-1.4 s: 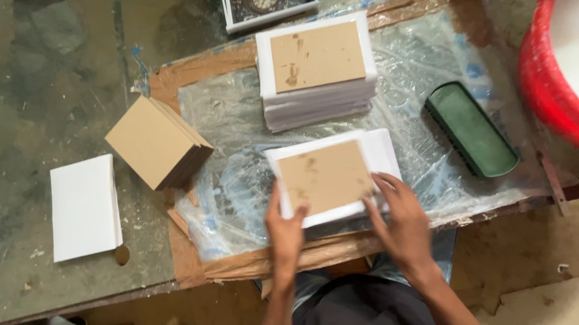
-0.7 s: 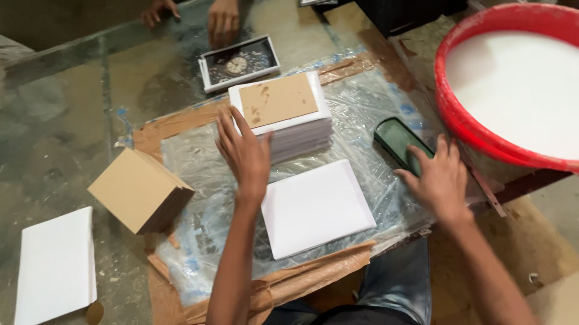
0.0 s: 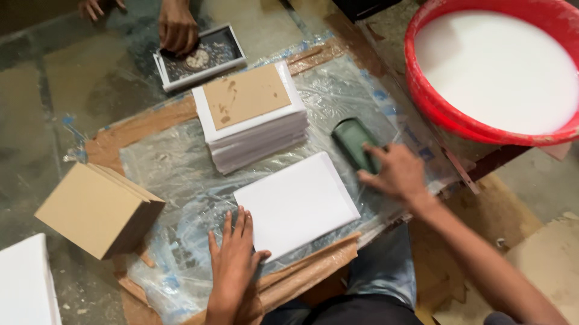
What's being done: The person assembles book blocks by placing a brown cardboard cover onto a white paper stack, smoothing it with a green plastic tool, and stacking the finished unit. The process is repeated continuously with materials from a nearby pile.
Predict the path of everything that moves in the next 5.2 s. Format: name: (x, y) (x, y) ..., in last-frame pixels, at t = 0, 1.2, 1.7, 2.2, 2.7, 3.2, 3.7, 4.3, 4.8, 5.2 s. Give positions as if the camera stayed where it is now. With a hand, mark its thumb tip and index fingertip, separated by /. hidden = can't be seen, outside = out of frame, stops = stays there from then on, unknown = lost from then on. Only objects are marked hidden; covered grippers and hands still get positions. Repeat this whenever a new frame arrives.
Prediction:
green plastic brush: (360, 148) (350, 156) (374, 134) (406, 128) (338, 176) (303, 201) (355, 130) (375, 138) stops
brown cardboard cover: (90, 210) (90, 210) (90, 210) (90, 210) (90, 210) (90, 210) (90, 210) (124, 185) (293, 215) (292, 213)
left hand: (267, 256)/(248, 210) (270, 254)/(251, 210) (268, 256)/(249, 212) (268, 255)/(248, 212) (267, 253)/(245, 211) (381, 240)/(375, 215) (194, 250)/(198, 242) (131, 221)/(137, 222) (279, 261)/(285, 234) (269, 244)/(253, 226)
right hand: (357, 176)/(363, 145) (349, 182)/(355, 150) (373, 158)/(379, 131) (394, 148)/(410, 120) (331, 195)/(328, 157) (298, 229)/(301, 175) (351, 160)/(358, 129) (345, 218)/(338, 197) (333, 217)/(326, 195) (321, 212)/(316, 192)

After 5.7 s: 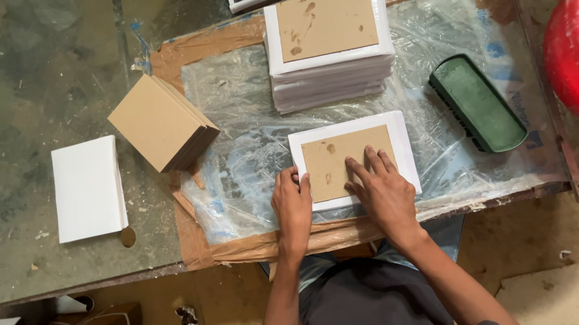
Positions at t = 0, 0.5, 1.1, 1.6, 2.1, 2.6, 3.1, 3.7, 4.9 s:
green plastic brush: (479, 103) (479, 103) (479, 103) (479, 103) (479, 103) (479, 103) (479, 103) (479, 103) (453, 91)
brown cardboard cover: (349, 163) (348, 165) (342, 108) (393, 46) outside (326, 28) (319, 33) stops
white paper sheet: (352, 162) (354, 163) (344, 109) (380, 47) outside (327, 29) (320, 35) stops
white paper sheet: hidden hidden hidden (371, 130) (354, 173) (366, 177) (377, 151) (337, 154) (337, 158)
left hand: (307, 177)/(298, 171) (321, 188)/(301, 158) (305, 132)/(282, 97) (343, 72)/(320, 28) outside (291, 46)/(272, 16) (306, 108)/(284, 95) (302, 182)/(277, 160) (309, 183)/(294, 158)
right hand: (350, 184)/(349, 160) (349, 183)/(351, 160) (422, 216)/(418, 196) (408, 151)/(399, 134) (375, 158)/(372, 159) (389, 166)/(385, 169) (405, 156)/(395, 154) (389, 179)/(397, 158) (445, 126)/(462, 88)

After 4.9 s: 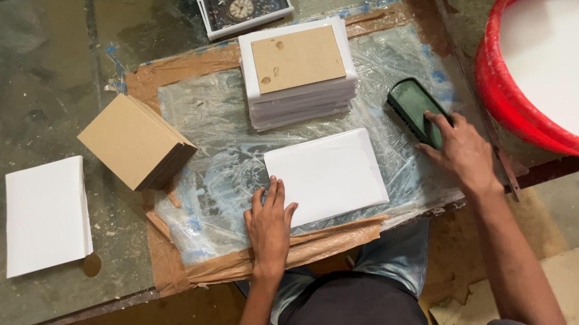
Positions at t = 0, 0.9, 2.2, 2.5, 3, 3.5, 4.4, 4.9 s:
green plastic brush: (422, 116) (340, 161) (427, 134) stops
brown cardboard cover: (128, 141) (128, 141) (124, 142) (104, 114) (322, 184) (325, 186) (324, 171) (296, 69)
white paper sheet: (326, 178) (326, 178) (326, 178) (326, 178) (326, 178) (326, 178) (327, 174) (296, 73)
left hand: (296, 205)/(279, 182) (293, 205)/(278, 181) (174, 140)/(140, 160) (151, 138)/(144, 151) (300, 228)/(308, 201) (288, 204)/(272, 186) (300, 185)/(275, 154) (267, 83)/(229, 49)
right hand: (417, 146)/(429, 113) (333, 193)/(336, 149) unknown

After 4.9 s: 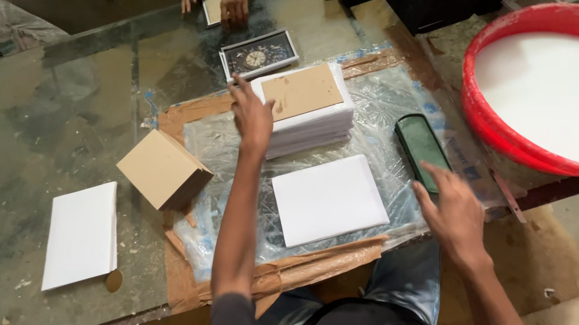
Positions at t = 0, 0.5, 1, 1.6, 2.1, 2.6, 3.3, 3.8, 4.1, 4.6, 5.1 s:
green plastic brush: (423, 154) (311, 194) (265, 206) (416, 157) (416, 157) (416, 157) (416, 157) (416, 157) (410, 151) (402, 174) (290, 194)
brown cardboard cover: (157, 169) (157, 169) (157, 169) (136, 175) (323, 207) (320, 205) (321, 212) (299, 98) stops
white paper sheet: (329, 200) (329, 200) (329, 200) (329, 200) (329, 200) (329, 200) (325, 210) (303, 102) stops
left hand: (273, 108)/(239, 79) (292, 223)/(281, 186) (376, 243)/(397, 220) (181, 159)/(165, 170) (304, 241)/(315, 220) (306, 238)/(299, 217) (287, 216)/(279, 211) (270, 132)/(256, 107) (254, 133)/(232, 104) (304, 242)/(307, 219) (339, 267)/(341, 245)
right hand: (411, 187)/(422, 164) (317, 221)/(317, 179) (267, 238)/(275, 195) (380, 193)/(385, 173) (365, 212)/(362, 196) (359, 213)/(353, 195) (323, 227)/(316, 204) (395, 194)/(395, 173) (400, 175)/(413, 148) (380, 197)/(393, 164) (296, 219)/(304, 183)

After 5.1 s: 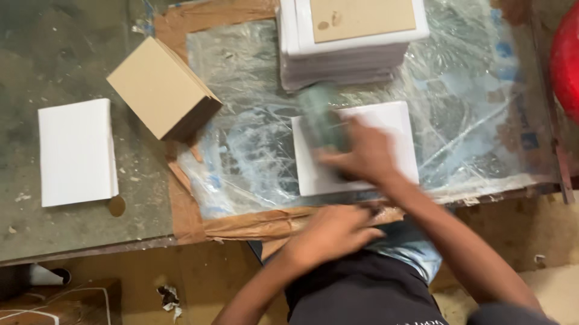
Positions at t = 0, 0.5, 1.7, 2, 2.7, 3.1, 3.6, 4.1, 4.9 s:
green plastic brush: (326, 128) (502, 104) stops
brown cardboard cover: (157, 88) (153, 71) (360, 146) (356, 149) (358, 152) (358, 152) (358, 152) (358, 150) outside
white paper sheet: (356, 148) (356, 148) (356, 148) (356, 148) (356, 148) (356, 148) (363, 151) (363, 150) outside
left hand: (367, 214)/(372, 193) (205, 79)/(173, 98) (318, 168)/(334, 150) (320, 190)/(335, 166) (315, 169)/(296, 148) (317, 162)/(308, 146) (318, 141)/(300, 126) (322, 155)/(307, 132) (316, 8)/outside
right hand: (325, 157)/(340, 118) (446, 7)/outside (416, 151)/(410, 129) (399, 166)/(402, 145) (356, 172)/(354, 148) (355, 170)/(354, 148) (356, 173)/(354, 150) (354, 170)/(355, 145) (475, 172)/(486, 142)

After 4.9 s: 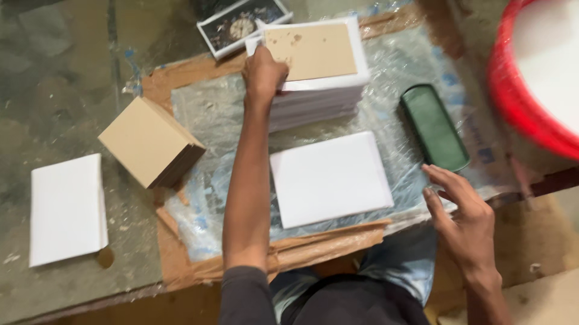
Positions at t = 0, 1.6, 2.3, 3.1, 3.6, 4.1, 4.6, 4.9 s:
green plastic brush: (434, 128) (445, 128) (442, 137) stops
brown cardboard cover: (145, 141) (145, 141) (332, 190) (313, 187) (145, 145) stops
left hand: (280, 69)/(252, 37) (188, 148)/(138, 152) (302, 210)/(309, 198) (284, 196)/(288, 185) (260, 180)/(247, 166) (294, 180)/(273, 163) (291, 188)/(277, 175) (304, 197)/(281, 165)
right hand: (427, 192)/(431, 167) (436, 157)/(454, 131) (375, 188)/(369, 177) (389, 165)/(387, 149) (327, 209)/(327, 188) (328, 207)/(328, 187) (329, 205)/(330, 184) (351, 207)/(350, 187)

